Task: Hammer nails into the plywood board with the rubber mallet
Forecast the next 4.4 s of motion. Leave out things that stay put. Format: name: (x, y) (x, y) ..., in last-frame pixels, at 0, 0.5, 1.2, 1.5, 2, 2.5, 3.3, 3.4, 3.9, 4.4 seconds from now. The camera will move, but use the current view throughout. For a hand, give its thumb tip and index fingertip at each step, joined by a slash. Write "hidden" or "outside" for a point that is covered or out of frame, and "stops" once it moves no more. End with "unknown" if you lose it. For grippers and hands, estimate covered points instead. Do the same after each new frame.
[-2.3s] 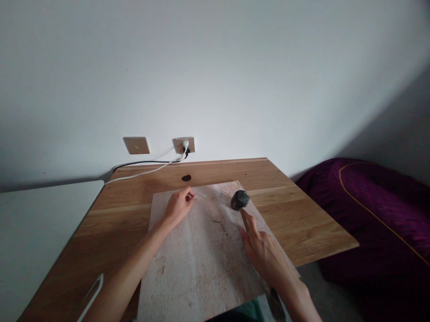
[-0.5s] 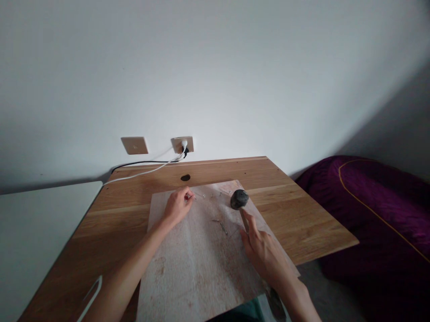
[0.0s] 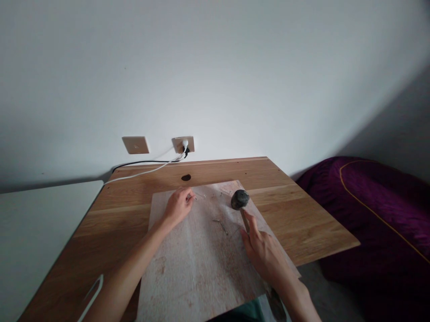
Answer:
rubber mallet: (245, 217) (245, 218) (245, 217) (245, 217) (245, 217) (245, 218) (245, 217) (244, 219) (229, 208) (209, 204)
right hand: (245, 230)/(243, 211) (245, 230)/(243, 212) (244, 231)/(242, 213) (244, 231)/(243, 213) (244, 230)/(243, 213) (244, 230)/(243, 212) (245, 229)/(242, 212) (244, 229)/(242, 212) (228, 217)/(225, 198) (208, 213)/(205, 196)

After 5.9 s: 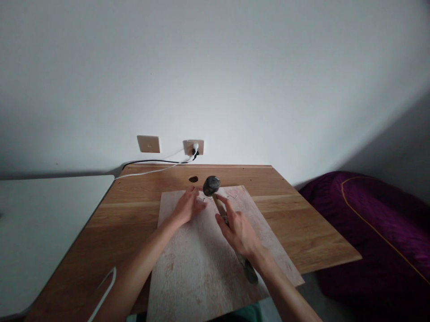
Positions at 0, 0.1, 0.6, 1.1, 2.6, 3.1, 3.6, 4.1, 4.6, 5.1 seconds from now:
rubber mallet: (220, 206) (216, 209) (224, 208) (219, 208) (243, 222) (244, 223) (243, 224) (243, 223) (243, 223) (242, 220)
small metal nail: (222, 223) (222, 223) (222, 223) (222, 223) (222, 223) (225, 220) (194, 198) stops
left hand: (204, 202)/(205, 195) (205, 203)/(204, 193) (203, 200)/(205, 200) (205, 201)/(204, 195) (211, 204)/(214, 204) (218, 220)/(223, 223) (194, 199)/(196, 198) stops
right hand: (218, 216)/(215, 198) (217, 217)/(212, 199) (223, 217)/(219, 201) (218, 218)/(214, 200) (245, 231)/(240, 216) (245, 234)/(239, 217) (245, 234)/(240, 217) (245, 235)/(239, 217) (245, 234)/(238, 218) (244, 229)/(237, 213)

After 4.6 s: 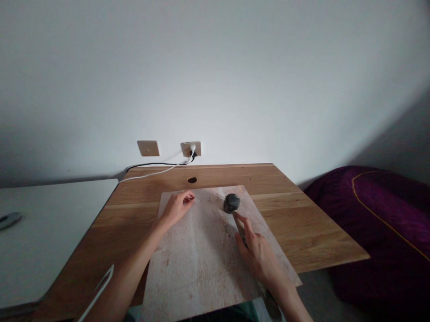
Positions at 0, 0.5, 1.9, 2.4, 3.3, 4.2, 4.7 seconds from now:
rubber mallet: (238, 222) (237, 218) (233, 213) (232, 213) (207, 201) (200, 205) (208, 203)
left hand: (193, 200)/(195, 200) (193, 201)/(194, 201) (189, 200)/(193, 200) (190, 200)/(193, 196) (192, 204)/(189, 188) (191, 203)/(189, 192) (189, 200)/(191, 199)
right hand: (240, 233)/(234, 217) (238, 228)/(232, 212) (234, 223)/(230, 206) (235, 225)/(230, 206) (210, 213)/(203, 192) (203, 216)/(195, 196) (209, 213)/(205, 194)

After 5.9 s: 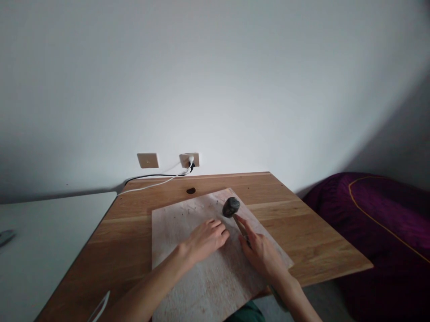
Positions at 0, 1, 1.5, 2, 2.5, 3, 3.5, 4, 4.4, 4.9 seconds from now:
small metal nail: (227, 234) (179, 208) stops
left hand: (221, 235)/(228, 246) (179, 214)/(182, 210) (176, 214)/(181, 210) (174, 212)/(176, 214) (174, 212)/(176, 213) (175, 212)/(177, 213) stops

